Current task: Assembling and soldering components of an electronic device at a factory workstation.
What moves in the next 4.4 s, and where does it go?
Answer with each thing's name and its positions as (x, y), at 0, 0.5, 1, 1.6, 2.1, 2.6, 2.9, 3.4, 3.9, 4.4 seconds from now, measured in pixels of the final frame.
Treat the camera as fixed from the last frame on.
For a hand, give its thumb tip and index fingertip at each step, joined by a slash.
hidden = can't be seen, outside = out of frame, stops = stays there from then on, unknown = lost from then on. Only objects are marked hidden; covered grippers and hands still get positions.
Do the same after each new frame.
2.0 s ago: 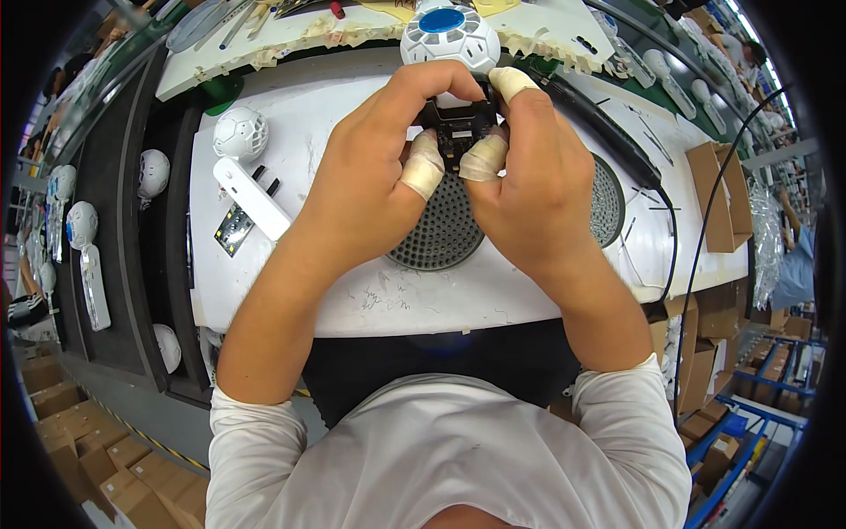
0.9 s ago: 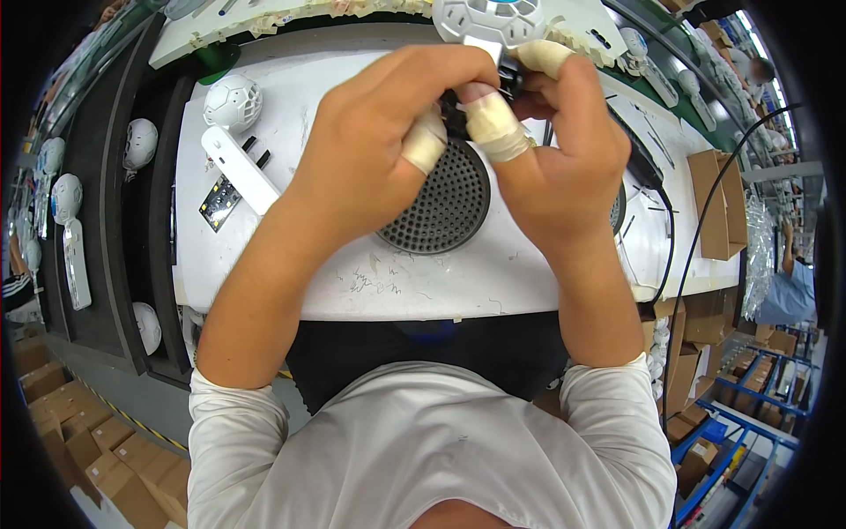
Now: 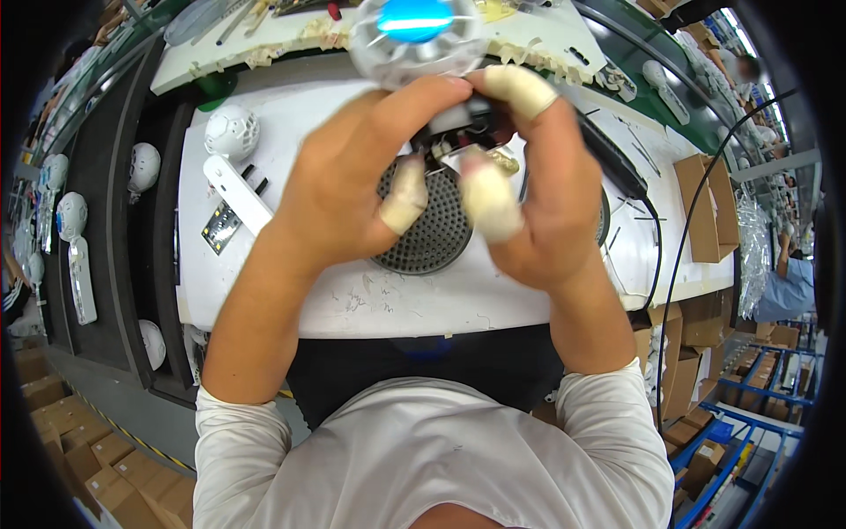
handheld fan with black handle and white-blue head: (443, 99) (455, 95) (426, 69) (417, 70) (434, 75) (437, 73) (391, 67) (378, 72) (318, 44) (362, 71)
black forked circuit board: (452, 145) (466, 151) (439, 142) (448, 130) (476, 131) (454, 115) (346, 100) (323, 102) (288, 120) (322, 158)
red-handled cutting pliers: hidden hidden hidden (529, 109) (529, 109) (529, 109) (529, 109) (458, 114) (453, 177) (418, 205)
left hand: (421, 155)/(458, 92) (438, 178)/(468, 116) (403, 170)/(420, 84) (410, 161)/(415, 94) (419, 167)/(481, 123) (437, 172)/(441, 77) (424, 129)/(354, 34) (375, 89)/(341, 23) (358, 108)/(278, 17) (389, 160)/(347, 80)
right hand: (464, 155)/(491, 83) (436, 174)/(492, 73) (480, 151)/(478, 67) (445, 155)/(459, 74) (435, 151)/(454, 98) (432, 136)/(470, 99) (412, 187)/(422, 124) (489, 145)/(483, 101) (455, 263)/(401, 184) (421, 267)/(400, 224)

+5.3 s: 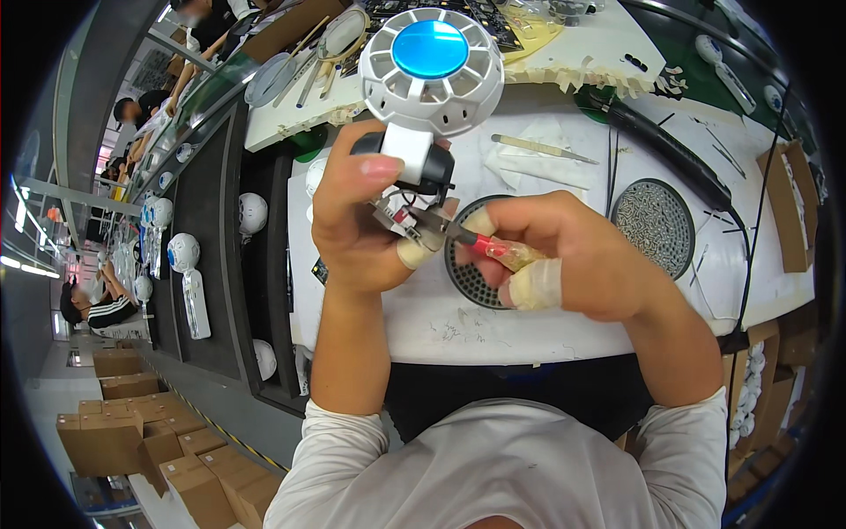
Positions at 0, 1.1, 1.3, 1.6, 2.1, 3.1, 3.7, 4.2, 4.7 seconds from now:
handheld fan with black handle and white-blue head: (415, 139) (464, 136) (456, 126) (436, 116) (408, 110) (482, 141) (490, 144) (475, 130) (441, 121)
black forked circuit board: (399, 218) (431, 227) (425, 214) (416, 204) (391, 198) (439, 227) (443, 228) (440, 212) (420, 158)
red-handled cutting pliers: (482, 245) (499, 242) (497, 236) (489, 232) (494, 232) (512, 240) (514, 241) (508, 231) (534, 162)
left hand: (465, 213)/(394, 161) (479, 219)/(461, 174) (479, 213)/(456, 166) (467, 200)/(435, 156) (464, 192)/(404, 145) (488, 226)/(473, 176) (497, 237)/(482, 175) (483, 216)/(464, 164) (459, 177)/(427, 122)
right hand: (513, 312)/(463, 274) (525, 292)/(490, 249) (520, 284)/(488, 247) (512, 283)/(475, 248) (505, 279)/(475, 241) (530, 287)/(516, 261) (542, 291)/(528, 266) (522, 274)/(514, 262) (556, 207)/(559, 179)

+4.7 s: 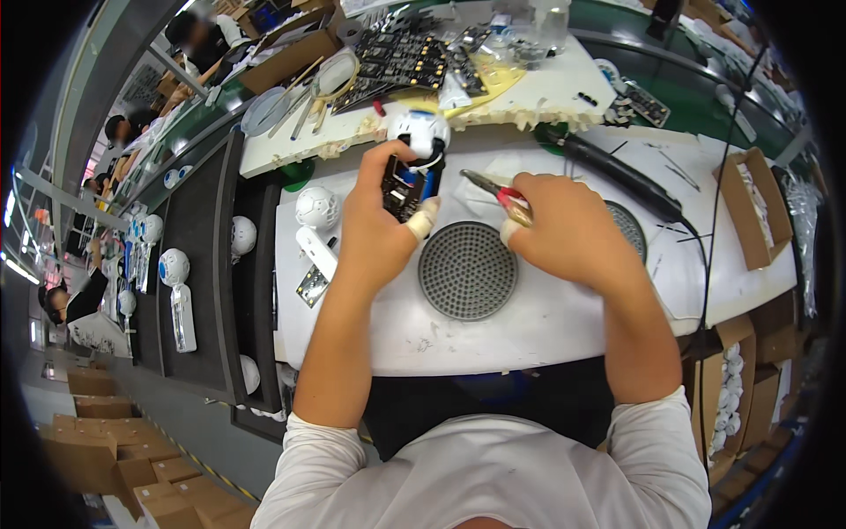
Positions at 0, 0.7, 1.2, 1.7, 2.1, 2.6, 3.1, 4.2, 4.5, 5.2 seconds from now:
handheld fan with black handle and white-blue head: (420, 159) (475, 178) (464, 200) (464, 168) (514, 192) (367, 178) (450, 202) (480, 210) stops
black forked circuit board: (402, 190) (313, 231) (311, 267) (309, 296) stops
red-handled cutting pliers: (505, 197) (540, 180) (540, 180) (540, 180) (540, 180) (540, 180) (540, 180) (540, 180) (540, 180) hidden
black corded electric screwdriver: (621, 177) (621, 177) (621, 177) (614, 162) (629, 192) (477, 221) (687, 163) (580, 253) (540, 270) (541, 268)
all-white handheld fan: (316, 234) (316, 234) (340, 244) (381, 195) stops
left hand: (434, 207)/(409, 159) (347, 234)/(315, 199) (344, 253)/(309, 230) (499, 174)/(502, 175) (539, 255)/(543, 225) (404, 175)/(412, 142) (447, 180)/(496, 209) (506, 215)/(525, 225) (512, 221)/(529, 228) (522, 227)/(529, 233)
right hand: (518, 231)/(521, 208) (461, 203)/(477, 157) (448, 235)/(469, 161) (639, 193)/(641, 170) (660, 234)/(660, 198) (489, 310)/(496, 274) (795, 203)/(708, 61) (728, 489)/(653, 27) (669, 508)/(571, 67) (633, 521)/(647, 176)

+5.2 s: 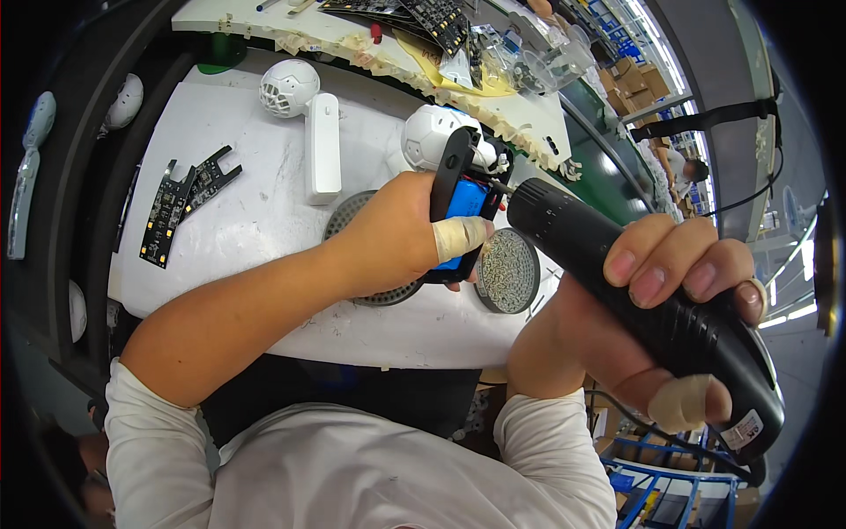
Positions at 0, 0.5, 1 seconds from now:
right hand: (695, 460)/(762, 300) (707, 427)/(743, 296) (691, 445)/(743, 311)

